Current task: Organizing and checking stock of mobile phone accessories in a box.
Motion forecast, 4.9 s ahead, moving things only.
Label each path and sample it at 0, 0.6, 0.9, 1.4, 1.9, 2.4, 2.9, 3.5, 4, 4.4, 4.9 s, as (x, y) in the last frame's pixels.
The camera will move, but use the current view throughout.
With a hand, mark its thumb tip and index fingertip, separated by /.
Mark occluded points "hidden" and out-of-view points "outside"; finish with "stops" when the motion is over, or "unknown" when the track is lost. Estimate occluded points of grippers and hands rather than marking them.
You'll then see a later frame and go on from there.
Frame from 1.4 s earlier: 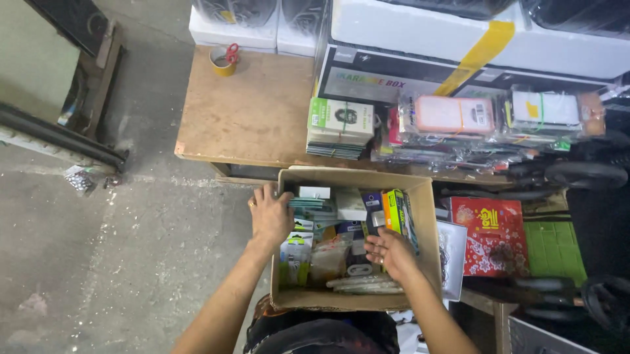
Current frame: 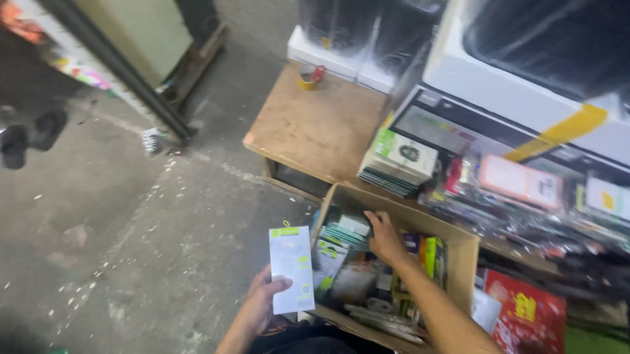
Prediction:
white and lime fast charger box: (291, 269) (290, 253) (306, 251) (280, 263) (335, 259) (345, 263) (329, 259) (321, 260) (328, 263) (333, 258) (341, 267)
white and lime USB charger box: (354, 225) (371, 224) (379, 223) (394, 222) (419, 264) (404, 273) (413, 253) (402, 262) (403, 263) (397, 268) (379, 272)
flat teal green packet: hidden (387, 254) (403, 257) (361, 272) stops
left hand: (289, 283)/(291, 261) (285, 268)/(288, 244) (301, 264)/(304, 240) (278, 277)/(278, 254) (328, 258)/(335, 246) (334, 273)/(343, 248) (312, 251)/(329, 240) (290, 250)/(343, 252) (310, 259)/(334, 254) (330, 260)/(334, 243) (341, 270)/(346, 251)
right hand: (374, 239)/(367, 213) (422, 233)/(424, 228) (424, 244)/(429, 244) (399, 230)/(408, 226) (457, 253)/(444, 241) (440, 263)/(435, 249) (439, 286)/(430, 263) (418, 297)/(417, 276) (416, 298)/(425, 270) (415, 304)/(427, 275) (391, 304)/(403, 287)

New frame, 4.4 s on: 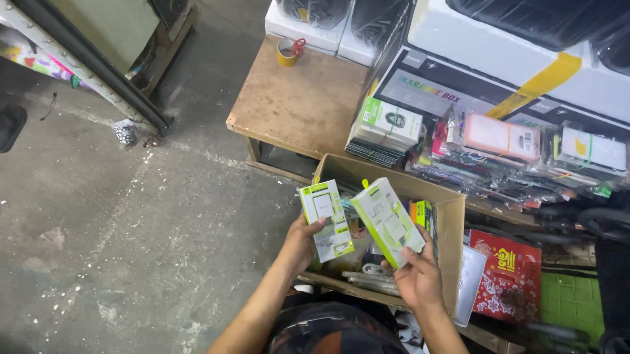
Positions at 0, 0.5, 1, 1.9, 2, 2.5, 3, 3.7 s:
white and lime fast charger box: (326, 220) (335, 227) (329, 235) (347, 221) (349, 220) (316, 241) (313, 242) (349, 235)
white and lime USB charger box: (388, 222) (370, 228) (358, 249) (360, 263) (361, 263) (439, 245) (419, 241) (386, 238)
left hand: (324, 220)/(326, 206) (335, 228)/(339, 211) (337, 244)/(337, 222) (334, 257)/(350, 224) (334, 258)/(351, 225) (312, 220)/(347, 222) (315, 219)/(347, 221) (339, 222)/(349, 217)
right hand: (407, 250)/(416, 225) (385, 254)/(395, 239) (374, 259)/(376, 241) (388, 282)/(392, 266) (388, 281)/(392, 265) (457, 260)/(442, 240) (438, 253)/(427, 233) (407, 250)/(402, 237)

